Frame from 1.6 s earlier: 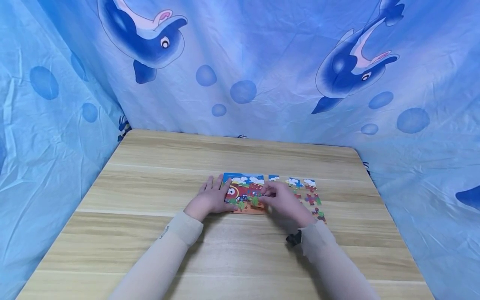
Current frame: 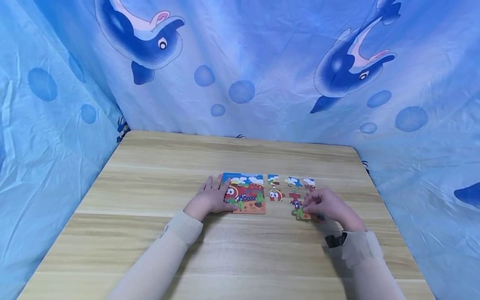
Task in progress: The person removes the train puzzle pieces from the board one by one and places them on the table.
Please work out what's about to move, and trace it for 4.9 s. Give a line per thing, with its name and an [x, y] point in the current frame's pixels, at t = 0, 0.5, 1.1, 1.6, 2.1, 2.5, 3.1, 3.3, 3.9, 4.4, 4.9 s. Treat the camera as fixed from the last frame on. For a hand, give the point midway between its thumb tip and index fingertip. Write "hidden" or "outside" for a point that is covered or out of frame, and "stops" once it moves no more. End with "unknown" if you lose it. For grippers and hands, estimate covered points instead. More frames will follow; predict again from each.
right hand: [301, 210] [300, 213] [298, 213] [298, 214] [298, 207] [286, 196] [257, 192] [247, 193] [229, 204] stops

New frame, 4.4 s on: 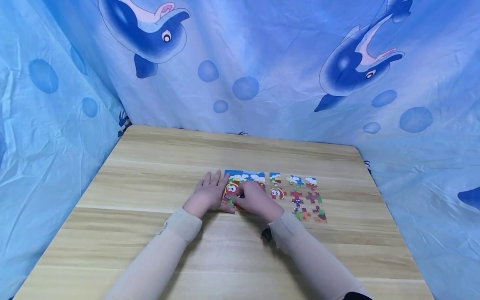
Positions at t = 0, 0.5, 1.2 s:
green and orange corner puzzle piece: [233, 201] [233, 201] [270, 202]
right hand: [229, 201] [231, 198] [268, 198]

